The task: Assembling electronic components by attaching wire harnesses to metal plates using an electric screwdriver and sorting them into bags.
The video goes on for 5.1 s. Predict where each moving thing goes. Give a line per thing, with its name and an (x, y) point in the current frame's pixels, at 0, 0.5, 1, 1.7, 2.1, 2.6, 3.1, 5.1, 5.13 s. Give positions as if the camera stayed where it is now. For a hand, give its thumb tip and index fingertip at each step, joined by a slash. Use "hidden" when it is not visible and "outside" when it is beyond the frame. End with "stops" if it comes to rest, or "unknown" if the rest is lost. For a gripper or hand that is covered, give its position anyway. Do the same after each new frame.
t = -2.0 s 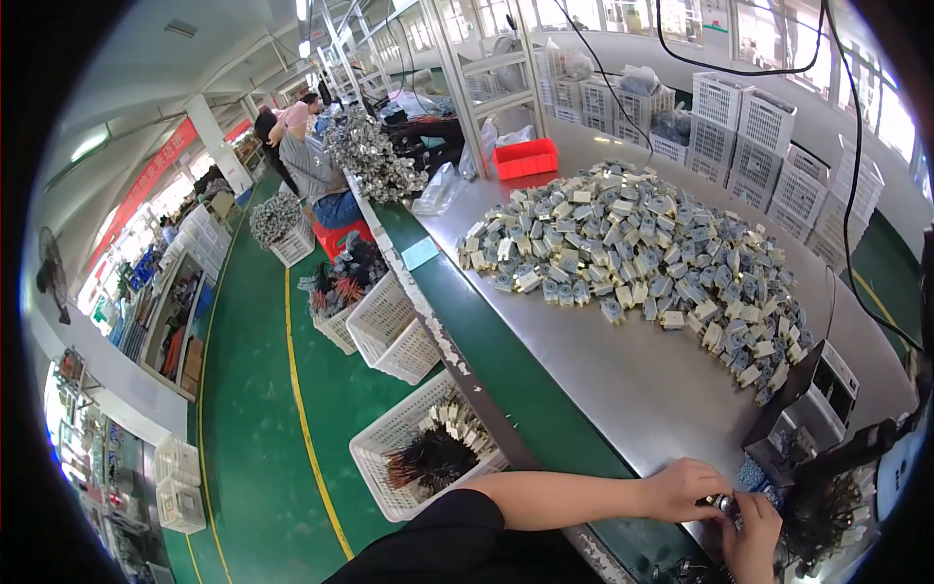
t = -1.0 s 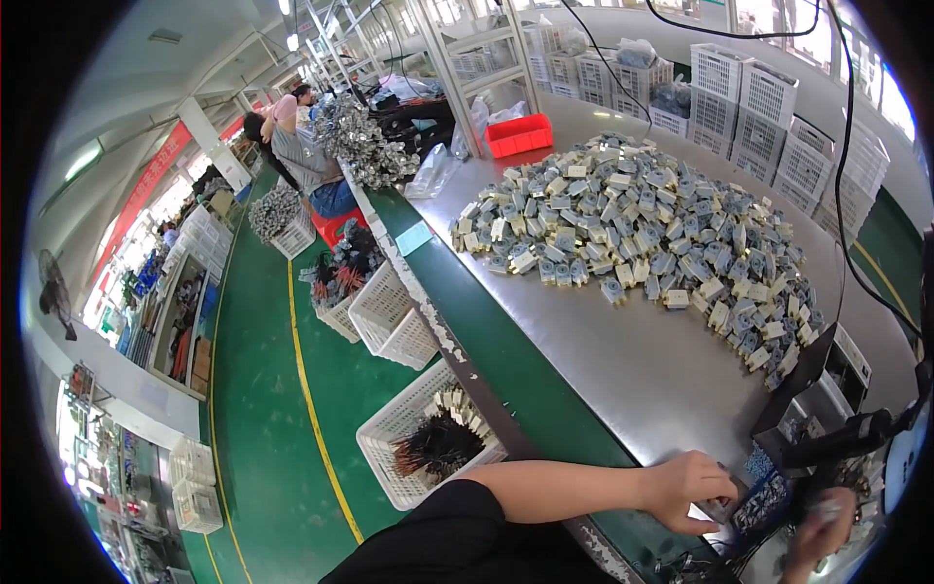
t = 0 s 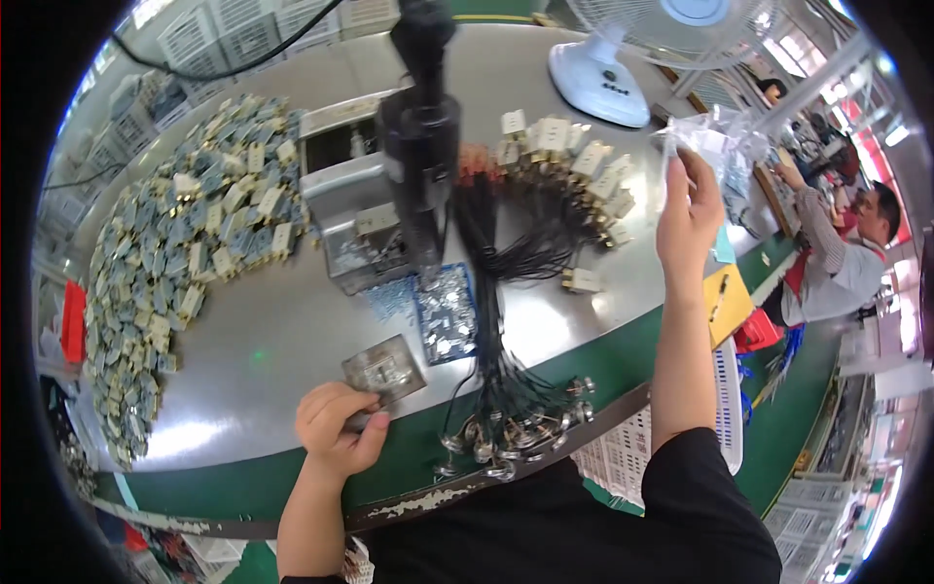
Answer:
clear plastic bag with white label: (703, 164) (705, 181) (699, 155) (565, 418) (267, 535) (258, 524) (266, 519) (113, 371) (111, 364)
left hand: (380, 410)/(369, 403) (397, 408)/(385, 401) (404, 420)/(392, 414) (404, 457)/(472, 428) (276, 526)/(269, 473) (264, 541)/(263, 501) (257, 550)/(265, 515) (110, 469)/(118, 459) (105, 459)/(113, 451)
right hand: (665, 164)/(679, 147) (713, 215)/(730, 216) (735, 183)/(729, 182) (649, 570)/(687, 528) outside/(402, 565) (294, 538)/(270, 502) (262, 483)/(237, 428) (231, 232)/(211, 255) (240, 222)/(216, 244)

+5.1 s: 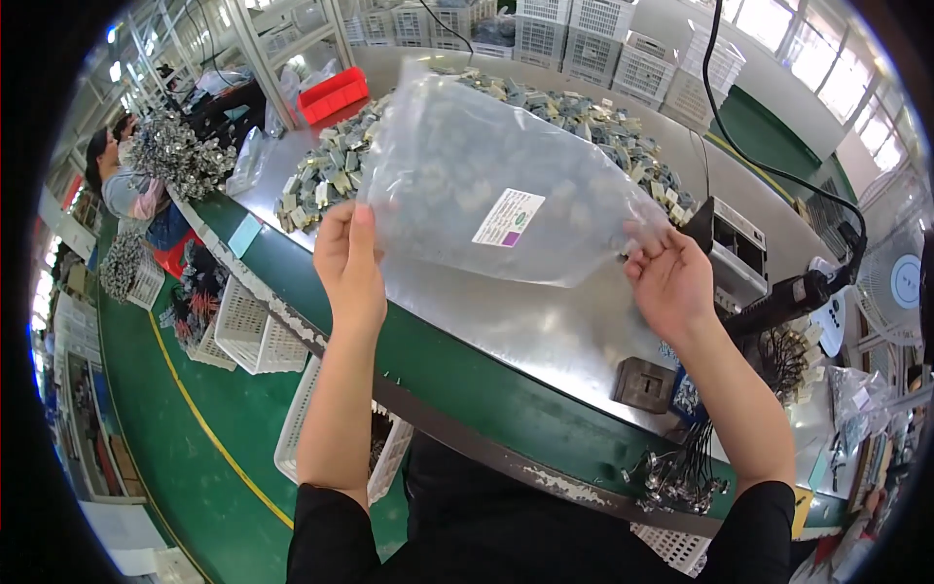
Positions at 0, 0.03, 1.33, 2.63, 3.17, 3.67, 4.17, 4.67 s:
clear plastic bag with white label: (504, 182) (509, 178) (551, 171) (729, 366) (829, 459) (840, 462) (833, 448) (833, 448)
left hand: (357, 212)/(372, 218) (365, 202)/(378, 209) (385, 168)/(388, 188) (644, 483)/(660, 485) (619, 489)/(625, 481) (581, 395)/(592, 387) (596, 378)/(601, 360) (626, 410)/(653, 354)
right hand: (664, 225)/(631, 218) (672, 227)/(637, 216) (724, 210)/(704, 193) (770, 442)/(759, 426) (838, 486)/(836, 481) (874, 472)/(878, 475) (801, 431)/(799, 423) (701, 452)/(707, 447)

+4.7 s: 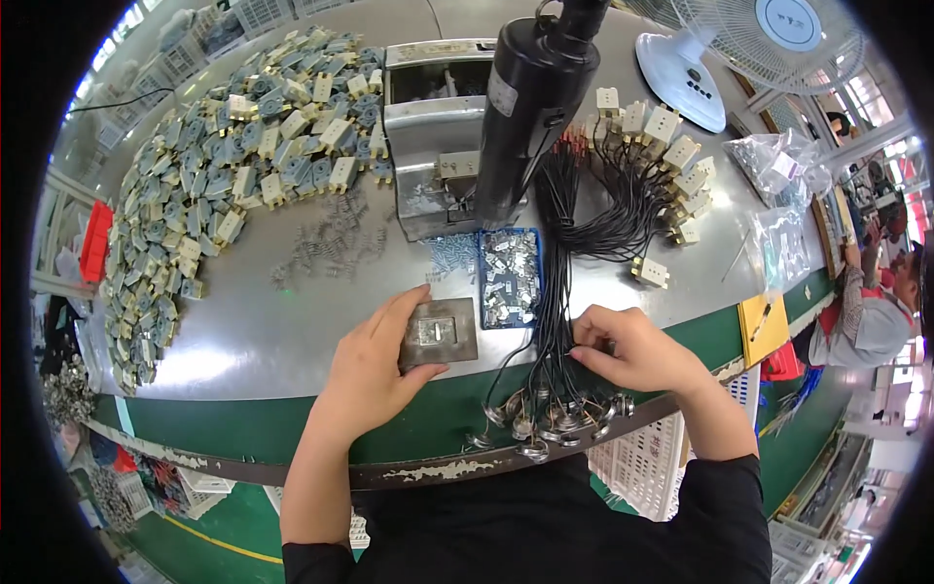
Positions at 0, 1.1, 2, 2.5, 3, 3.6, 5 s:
black wire with round metal disc: hidden hidden (522, 424) (522, 426) (559, 448) (412, 421) (446, 349)
left hand: (441, 367)/(424, 289) (519, 428)/(512, 406) (516, 414)/(507, 390) (522, 415)/(518, 384) (581, 491)/(582, 396) (428, 431)/(415, 419) (449, 368)/(461, 321)
right hand: (581, 356)/(586, 345) (587, 291)/(582, 277) (580, 287)/(580, 279) (595, 348)/(594, 331) (583, 396)/(589, 353) (459, 404)/(447, 392) (464, 365)/(479, 342)

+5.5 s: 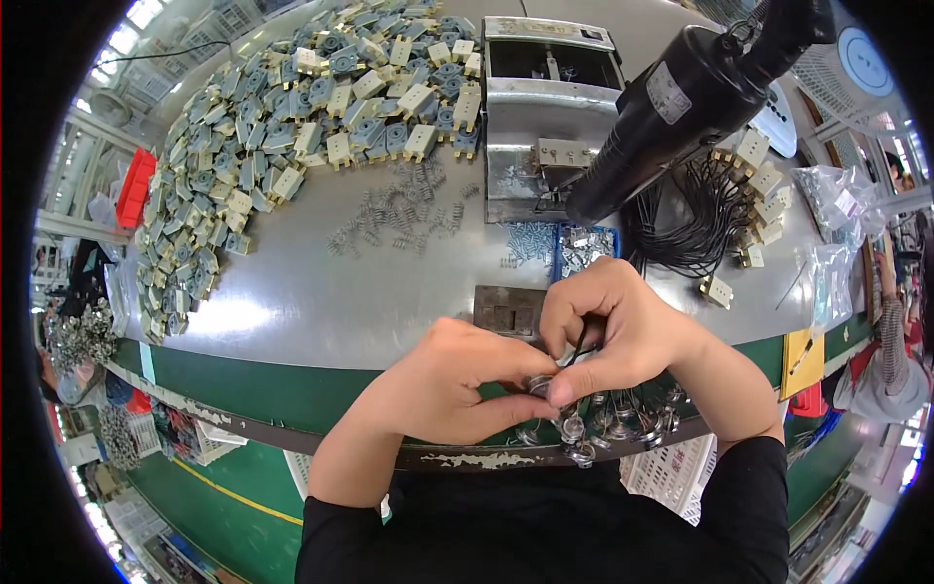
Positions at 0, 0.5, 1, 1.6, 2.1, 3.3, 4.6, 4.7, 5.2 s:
black wire with round metal disc: (541, 385) (531, 356) (524, 317) (514, 324) (684, 331) (687, 329) (670, 337) (661, 342) (635, 329)
gray and cream switch block: hidden hidden hidden hidden hidden (318, 333) (473, 335) (502, 329) (513, 315)
left hand: (548, 411)/(552, 384) (513, 372)/(547, 340) (527, 326)/(525, 295) (511, 328)/(522, 304) (304, 249)/(280, 228) (326, 343)/(300, 326) (482, 371)/(474, 312) (500, 351)/(501, 306) (510, 331)/(528, 299)
right hand: (547, 402)/(574, 365) (570, 352)/(532, 332) (578, 335)/(534, 294) (567, 333)/(529, 300) (606, 306)/(601, 275) (626, 274)/(634, 276) (620, 286)/(614, 277) (619, 287)/(613, 279) (613, 291)/(606, 281)

